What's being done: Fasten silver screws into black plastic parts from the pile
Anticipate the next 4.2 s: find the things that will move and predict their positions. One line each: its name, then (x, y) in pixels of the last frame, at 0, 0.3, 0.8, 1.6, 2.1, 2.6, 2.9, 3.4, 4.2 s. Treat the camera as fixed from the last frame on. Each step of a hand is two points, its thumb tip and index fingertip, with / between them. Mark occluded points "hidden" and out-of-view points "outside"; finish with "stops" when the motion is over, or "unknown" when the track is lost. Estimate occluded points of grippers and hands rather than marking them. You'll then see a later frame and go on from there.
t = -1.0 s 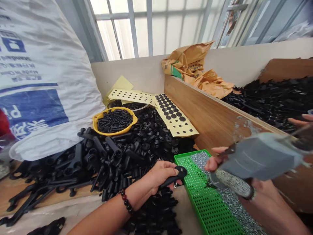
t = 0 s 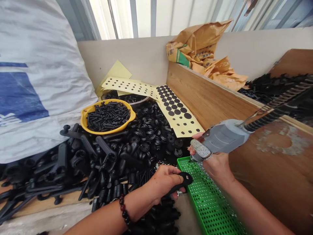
gray electric screwdriver: (223, 138) (223, 140) (224, 141) (257, 166) (248, 171) (261, 171) (242, 146) (237, 146) (241, 182)
left hand: (187, 180)/(188, 181) (187, 179)/(187, 181) (186, 181)/(187, 181) (186, 181)/(188, 183) (186, 182)/(189, 185) stops
right hand: (190, 142)/(197, 136) (190, 143)/(197, 138) (191, 145)/(198, 140) (248, 156)/(223, 149) (235, 166)/(216, 165) (239, 156)/(219, 151) (204, 147)/(206, 141) (200, 147)/(204, 143) (231, 168)/(215, 162)

